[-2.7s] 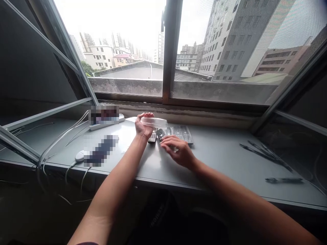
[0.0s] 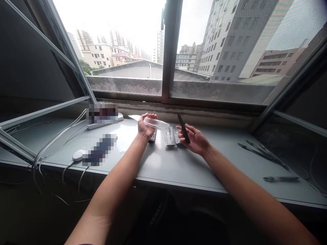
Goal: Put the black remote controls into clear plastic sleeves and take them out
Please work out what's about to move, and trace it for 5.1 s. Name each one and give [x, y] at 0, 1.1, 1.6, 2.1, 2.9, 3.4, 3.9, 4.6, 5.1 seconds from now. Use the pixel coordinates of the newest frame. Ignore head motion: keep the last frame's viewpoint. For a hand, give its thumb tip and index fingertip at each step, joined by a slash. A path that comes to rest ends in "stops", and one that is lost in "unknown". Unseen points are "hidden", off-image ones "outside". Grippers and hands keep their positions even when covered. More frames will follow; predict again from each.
black remote control: [183, 129] [182, 129] [187, 129] [187, 124] [177, 136] [176, 133] [175, 134] stops
clear plastic sleeve: [152, 123] [152, 123] [152, 123] [149, 123] [145, 122] [144, 122] [144, 122] [148, 123] [159, 116]
left hand: [148, 114]/[147, 114] [148, 114]/[147, 114] [145, 114]/[147, 115] [139, 114]/[145, 114] [134, 115]/[140, 114] [131, 117]/[139, 114] [133, 116]/[140, 114] [141, 113]/[147, 112] [172, 122]/[172, 120]
right hand: [186, 125]/[180, 126] [185, 125]/[180, 127] [179, 133]/[179, 128] [185, 125]/[184, 123] [178, 133]/[174, 132] [178, 135]/[174, 129] [177, 135]/[173, 128] [176, 139]/[171, 136] [175, 135]/[173, 125]

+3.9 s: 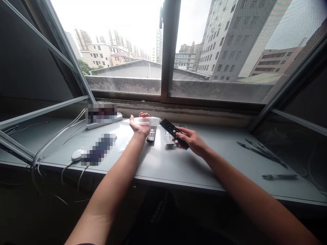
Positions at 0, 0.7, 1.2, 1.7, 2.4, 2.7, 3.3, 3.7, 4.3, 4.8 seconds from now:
black remote control: [174, 133] [173, 138] [174, 136] [167, 134] [163, 132] [167, 132] [167, 132] [164, 131] [161, 124] [168, 128]
clear plastic sleeve: [143, 121] [147, 122] [158, 115] [152, 113] [153, 118] [162, 122] [164, 128] [164, 131] [162, 126] [168, 128]
left hand: [132, 116]/[139, 114] [140, 112]/[146, 112] [171, 121]/[171, 119] [165, 116]/[163, 118] [159, 115]/[158, 115] [169, 119]/[169, 120] [165, 117]/[165, 117] [161, 115]/[161, 115] [160, 115]/[161, 112] [170, 119]/[172, 118]
right hand: [176, 134]/[173, 128] [175, 138]/[170, 135] [174, 134]/[172, 124] [169, 141]/[169, 142] [167, 145]/[167, 132] [169, 141]/[170, 135] [168, 141]/[169, 135] [168, 142]/[172, 144] [169, 143]/[168, 134] [167, 141]/[165, 147]

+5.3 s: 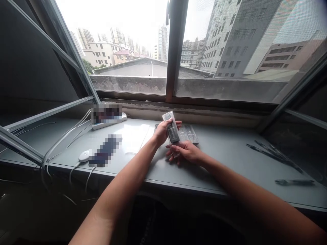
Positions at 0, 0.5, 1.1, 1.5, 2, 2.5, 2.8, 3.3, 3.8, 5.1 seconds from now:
black remote control: [172, 129] [175, 138] [179, 139] [181, 135] [180, 131] [169, 128] [163, 130] [164, 134] [166, 140] [167, 139]
clear plastic sleeve: [172, 129] [176, 135] [181, 135] [183, 131] [181, 128] [169, 126] [163, 129] [164, 132] [167, 140] [167, 140]
clear plastic sleeve: [137, 137] [137, 137] [137, 137] [137, 137] [137, 137] [137, 137] [137, 137] [137, 137] [137, 137] [146, 132]
left hand: [172, 118]/[176, 120] [181, 127]/[185, 131] [184, 129]/[188, 137] [184, 129]/[192, 133] [182, 127]/[188, 126] [172, 123]/[170, 118] [165, 127]/[163, 120] [167, 124]/[165, 121] [173, 127]/[172, 121] [160, 123]/[156, 126]
right hand: [171, 146]/[165, 149] [173, 153]/[169, 156] [179, 145]/[177, 148] [182, 141]/[178, 143] [182, 131]/[182, 133] [194, 129]/[190, 124] [198, 127]/[196, 126] [196, 129]/[193, 128] [195, 129]/[192, 129] [192, 132]/[189, 132]

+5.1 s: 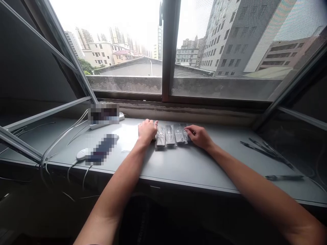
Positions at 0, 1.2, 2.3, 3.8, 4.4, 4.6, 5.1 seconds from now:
clear plastic sleeve: [141, 131] [156, 119] [165, 120] [165, 123] [167, 124] [168, 123] [169, 126]
left hand: [156, 122]/[153, 125] [155, 115]/[156, 114] [158, 115]/[160, 113] [166, 118]/[167, 118] stops
right hand: [187, 130]/[184, 131] [185, 128]/[183, 126] [176, 134]/[178, 134] [178, 135]/[174, 125] [177, 136]/[173, 127] [175, 140]/[171, 127] [173, 144]/[169, 128]

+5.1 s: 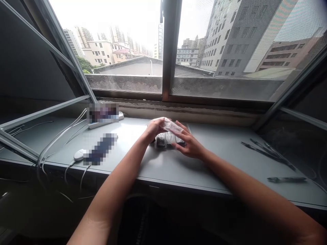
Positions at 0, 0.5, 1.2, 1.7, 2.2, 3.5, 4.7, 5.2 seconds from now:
black remote control: [151, 136] [151, 136] [151, 136] [151, 136] [151, 136] [148, 135] [185, 125] [184, 133]
clear plastic sleeve: [169, 126] [159, 125] [158, 125] [158, 127] [158, 122] [140, 122] [144, 124] [144, 123]
left hand: [165, 117]/[168, 120] [146, 115]/[152, 114] [145, 114]/[151, 113] [142, 117]/[147, 115] [134, 115]/[144, 114] [128, 116]/[133, 113] [139, 115]/[145, 114] [141, 115]/[146, 115]
right hand: [173, 144]/[169, 129] [172, 148]/[166, 134] [171, 150]/[166, 131] [172, 148]/[167, 130] [174, 144]/[170, 128] [146, 142]/[144, 139] [185, 121]/[182, 121] [183, 123]/[178, 124]

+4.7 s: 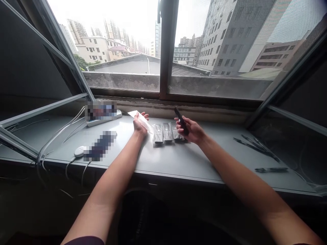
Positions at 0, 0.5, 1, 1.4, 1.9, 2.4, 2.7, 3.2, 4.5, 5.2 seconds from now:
black remote control: [181, 121] [181, 128] [181, 127] [179, 128] [181, 126] [177, 127] [177, 129] [176, 129] [173, 127] [172, 133]
right hand: [182, 118]/[179, 118] [180, 120]/[175, 120] [182, 120]/[174, 120] [180, 121]/[175, 120] [181, 119]/[177, 121] [178, 119]/[174, 119] [175, 124]/[173, 122] [177, 122]/[173, 122] [172, 130]/[171, 124] [169, 133]/[170, 128]

